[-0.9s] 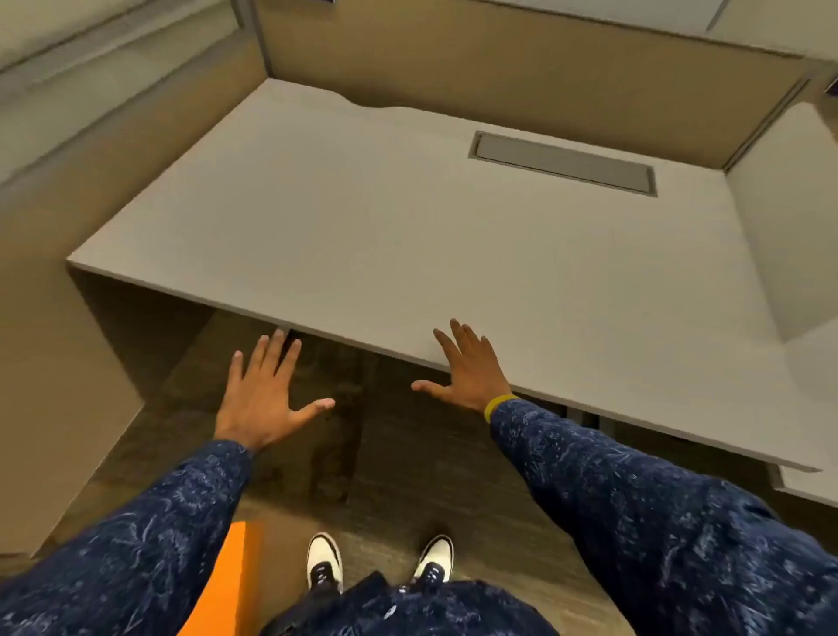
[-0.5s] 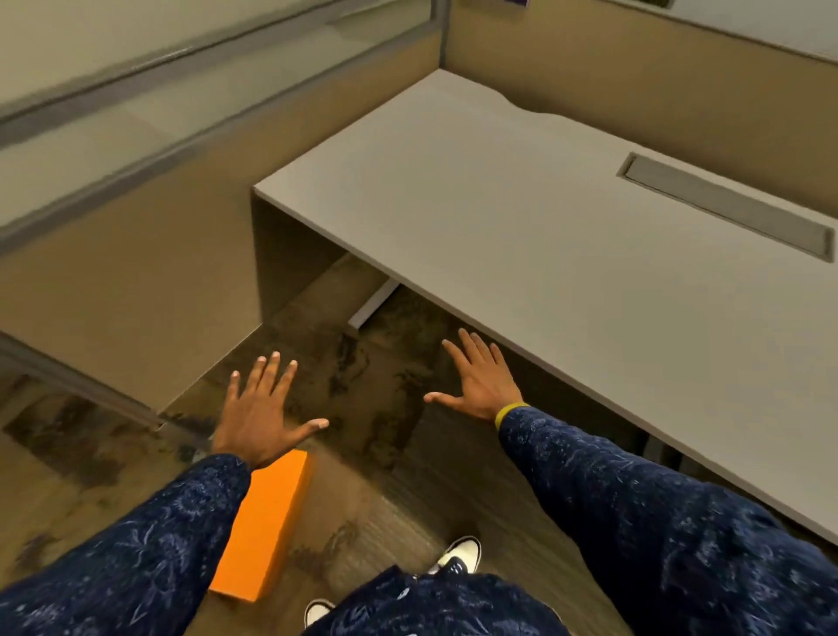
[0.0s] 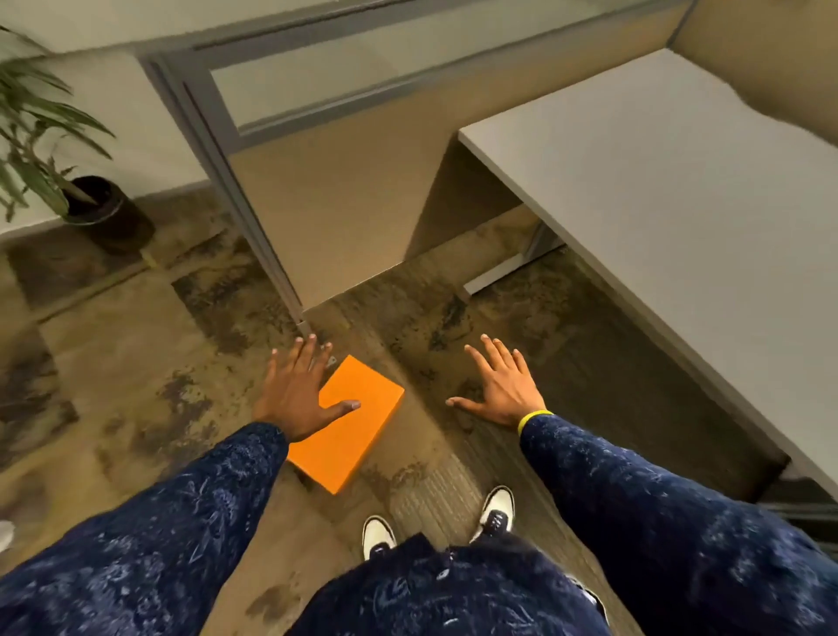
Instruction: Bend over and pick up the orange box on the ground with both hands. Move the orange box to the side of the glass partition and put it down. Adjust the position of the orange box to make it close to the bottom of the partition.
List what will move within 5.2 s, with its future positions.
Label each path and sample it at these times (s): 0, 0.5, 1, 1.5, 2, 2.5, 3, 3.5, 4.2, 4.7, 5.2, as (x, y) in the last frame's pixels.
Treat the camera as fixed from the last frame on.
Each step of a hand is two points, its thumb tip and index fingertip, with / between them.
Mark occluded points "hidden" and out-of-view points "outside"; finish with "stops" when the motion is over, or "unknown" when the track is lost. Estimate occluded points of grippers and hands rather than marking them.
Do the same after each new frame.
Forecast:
orange box: (343, 424) (343, 424) (343, 424) (343, 424) (345, 425) (350, 428) (396, 410) (461, 367) (480, 351) (483, 347) (483, 344)
left hand: (355, 401)/(321, 346) (293, 443)/(246, 414) (309, 433)/(271, 423) (314, 434)/(286, 423) (320, 427)/(295, 415) (325, 429)/(305, 419) (375, 403)/(359, 395) (436, 367)/(421, 358) (459, 350)/(447, 339) (462, 356)/(454, 332) (468, 376)/(464, 345)
right hand: (442, 401)/(464, 344) (373, 417)/(374, 367) (360, 433)/(361, 398) (341, 442)/(356, 415) (342, 435)/(376, 434) (353, 439)/(370, 437) (404, 417)/(420, 415) (466, 377)/(481, 378) (489, 360)/(502, 366) (488, 365)/(513, 362) (478, 377)/(500, 358)

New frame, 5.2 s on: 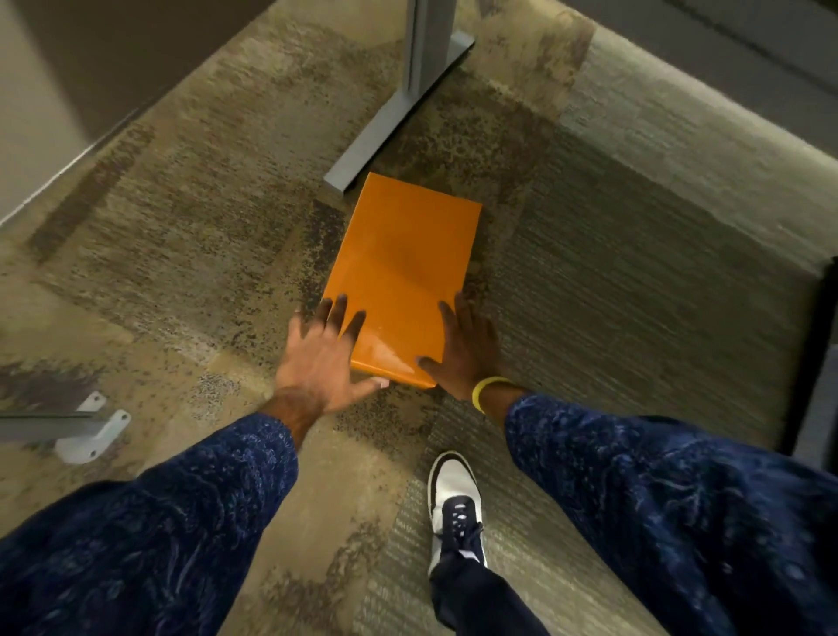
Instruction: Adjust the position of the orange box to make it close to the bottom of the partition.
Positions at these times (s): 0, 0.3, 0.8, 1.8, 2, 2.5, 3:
orange box: (401, 275) (401, 275) (401, 275) (393, 271) (394, 270) (397, 229) (405, 189)
left hand: (392, 373)/(360, 300) (398, 365)/(362, 289) (373, 334)/(338, 267) (362, 317)/(332, 272) (359, 313)/(337, 277) (357, 259)/(344, 227) (369, 199)/(360, 170)
right hand: (416, 356)/(445, 297) (420, 364)/(451, 301) (405, 343)/(440, 285) (394, 317)/(459, 306) (407, 322)/(444, 311) (407, 281)/(440, 270) (414, 228)/(448, 224)

